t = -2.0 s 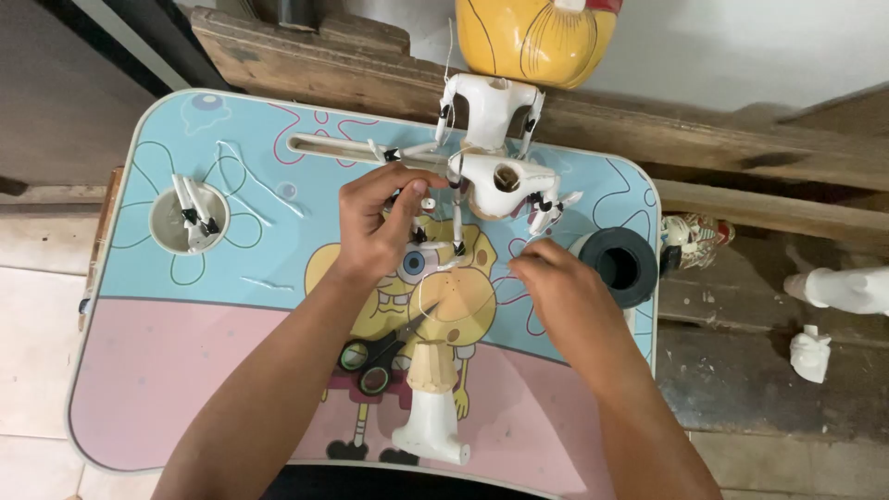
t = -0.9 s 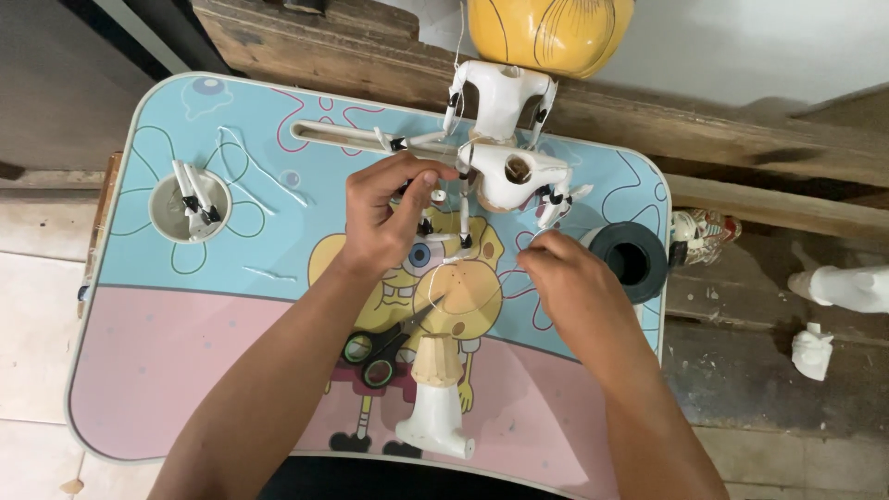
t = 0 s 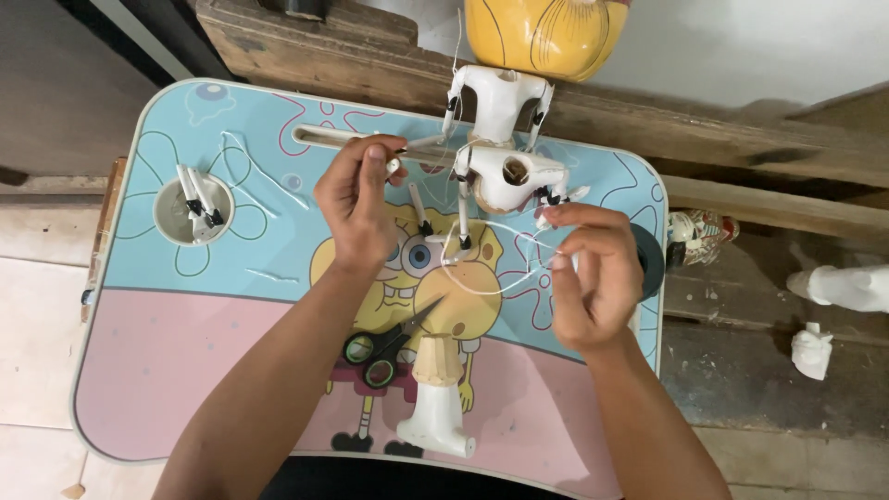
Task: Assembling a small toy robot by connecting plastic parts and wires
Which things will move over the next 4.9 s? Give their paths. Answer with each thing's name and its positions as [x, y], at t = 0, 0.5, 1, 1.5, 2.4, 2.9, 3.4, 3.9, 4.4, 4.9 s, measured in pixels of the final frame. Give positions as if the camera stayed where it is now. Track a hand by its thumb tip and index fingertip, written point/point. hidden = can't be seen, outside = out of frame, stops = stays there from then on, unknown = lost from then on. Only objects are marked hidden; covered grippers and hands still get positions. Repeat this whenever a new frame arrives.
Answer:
white jointed puppet arm with black joint: [393, 167] [394, 155] [428, 164] [443, 172] [475, 237] [485, 229] [491, 232] [510, 245] [528, 257] [528, 259]
white string with threading needle: [500, 285] [588, 232] [541, 236] [538, 240] [498, 234] [505, 226] [507, 229] [510, 230] [522, 221] [518, 219]
left hand: [370, 149]/[404, 144] [367, 140]/[400, 132] [394, 141]/[421, 139] [434, 163]/[443, 155] [452, 194]/[457, 201] [415, 165]/[377, 164] [400, 157]/[365, 164] [398, 153]/[363, 161] [382, 146]/[351, 158] [365, 144]/[341, 150]
right hand: [557, 254]/[556, 256] [655, 272]/[664, 269] [615, 262]/[618, 255] [581, 260]/[575, 250] [491, 239]/[501, 223] [510, 224]/[517, 212] [498, 233]/[503, 220] [505, 238]/[513, 218] [525, 228]/[530, 213] [519, 231]/[529, 215]

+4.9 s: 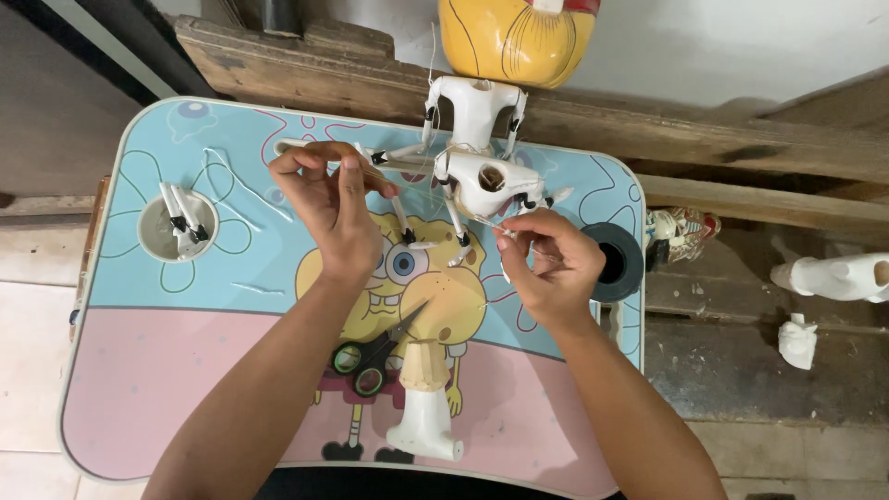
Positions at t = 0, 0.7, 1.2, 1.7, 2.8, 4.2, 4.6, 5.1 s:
white jointed puppet arm with black joint: [506, 264] [509, 259] [509, 258] [504, 257] [488, 272] [484, 266] [480, 274] [487, 275]
white string with threading needle: [495, 225] [520, 228] [513, 222] [487, 231] [465, 238] [472, 226] [469, 228] [464, 230]
left hand: [341, 157]/[317, 164] [349, 166]/[337, 167] [340, 164]/[330, 165] [348, 165]/[333, 166] [353, 168]/[337, 169] [329, 162]/[314, 163] [387, 184]/[354, 186] [437, 219]/[406, 209]
right hand: [496, 237]/[505, 221] [518, 228]/[520, 218] [517, 230]/[519, 221] [511, 230]/[501, 221] [486, 235]/[484, 229] [502, 228]/[486, 231] [492, 236]/[483, 238] [460, 241]/[469, 227]

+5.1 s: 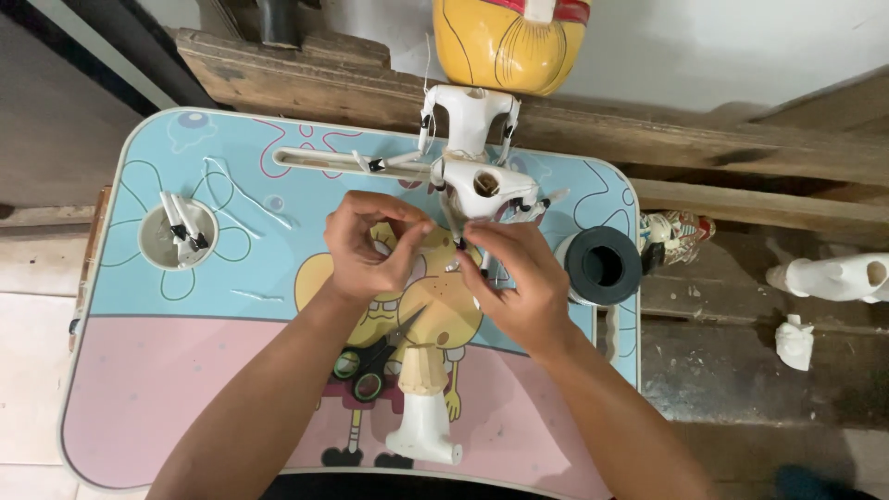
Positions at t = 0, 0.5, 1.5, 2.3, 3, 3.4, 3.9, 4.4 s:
left hand: [432, 224]/[401, 214] [455, 231]/[431, 217] [445, 223]/[451, 214] [449, 222]/[449, 217] [453, 225]/[445, 214] [461, 236]/[462, 213] [464, 237]/[464, 234] [461, 233]/[459, 233]

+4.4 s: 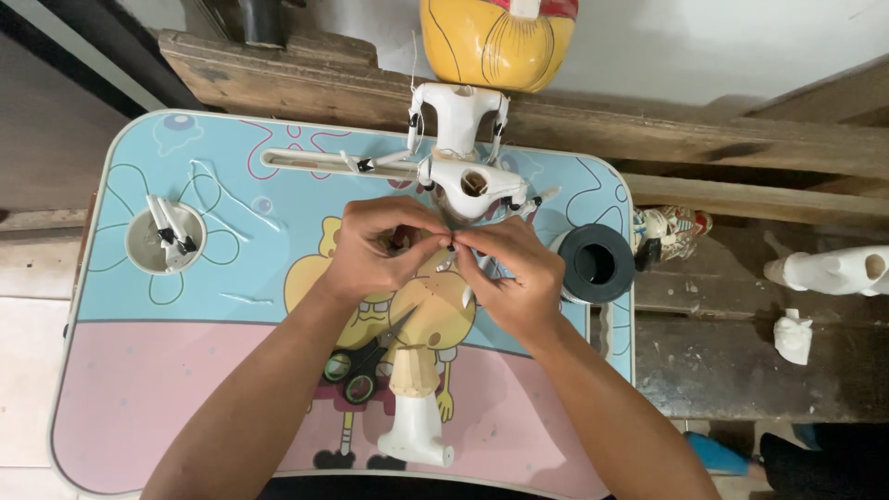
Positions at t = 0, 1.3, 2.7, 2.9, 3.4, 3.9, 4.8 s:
white jointed puppet arm with black joint: hidden hidden [390, 219] [383, 218] [372, 209] [371, 215] [430, 248]
white string with threading needle: [453, 239] [452, 238] [463, 232] [486, 229] [498, 250] [498, 249] [503, 261]
left hand: [451, 233]/[448, 233] [451, 232]/[450, 233] [389, 233]/[382, 186] [381, 224]/[376, 171] [389, 219]/[380, 163] [385, 212]/[372, 161] [456, 236]/[458, 225]
right hand: [459, 237]/[455, 239] [463, 237]/[459, 229] [468, 230]/[470, 229] [482, 229]/[482, 231] [524, 232]/[522, 228] [516, 230]/[516, 227] [473, 236]/[479, 237]

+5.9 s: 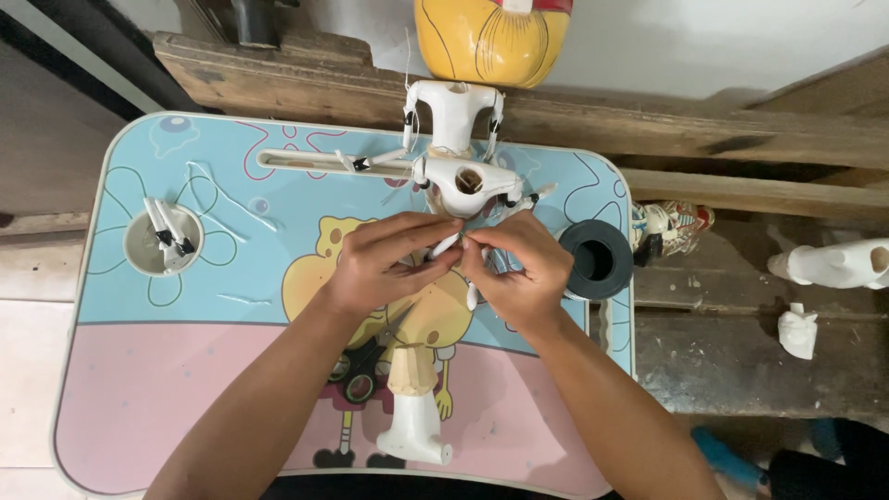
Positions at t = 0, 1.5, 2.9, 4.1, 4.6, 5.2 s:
white jointed puppet arm with black joint: [435, 251] [438, 248] [433, 238] [449, 243] [454, 250] [460, 249]
left hand: [458, 241]/[461, 228] [456, 243]/[459, 228] [455, 247]/[452, 210] [347, 203]/[356, 202] [339, 177]/[343, 177] [446, 233]/[449, 229]

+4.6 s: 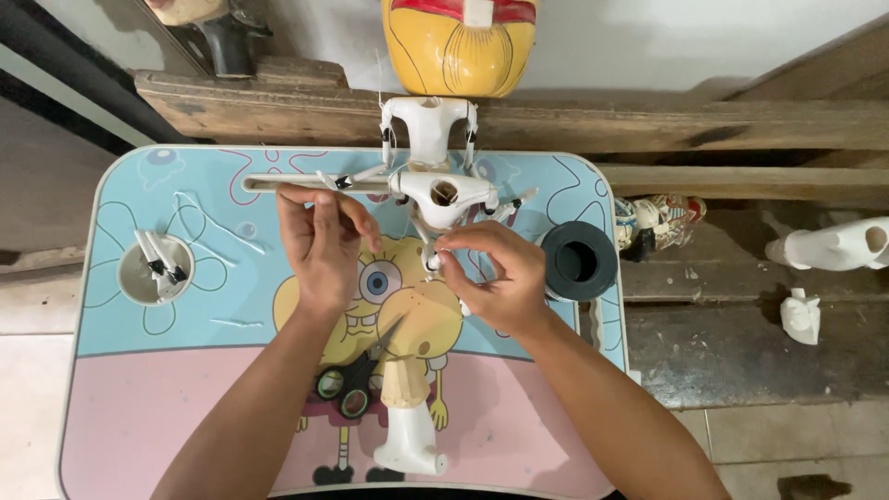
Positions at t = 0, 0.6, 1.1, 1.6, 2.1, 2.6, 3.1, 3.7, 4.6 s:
white jointed puppet arm with black joint: [465, 303] [461, 297] [454, 279] [468, 262] [481, 257] [457, 262] [441, 268] [438, 270] [441, 261]
white jointed puppet arm with black joint: [433, 261] [440, 260] [443, 258] [443, 255] [444, 255] [443, 264] [432, 271] [425, 279] [426, 271]
white string with threading needle: [475, 264] [465, 255] [438, 240] [431, 243] [433, 238] [434, 236] [431, 242] [423, 247] [421, 248]
left hand: [319, 197]/[322, 197] [426, 245]/[428, 241] [401, 239]/[410, 240] [380, 239]/[394, 245] [372, 238]/[385, 240] [405, 236]/[411, 236] [424, 247]/[422, 251] [424, 252]/[420, 259] [418, 245]/[413, 245]
right hand: [440, 250]/[440, 242] [444, 245]/[449, 238] [450, 242]/[449, 237] [451, 241]/[450, 238] [463, 237]/[459, 233] [460, 237]/[455, 234] [440, 250]/[446, 219] [439, 244]/[437, 238] [482, 233]/[478, 225]

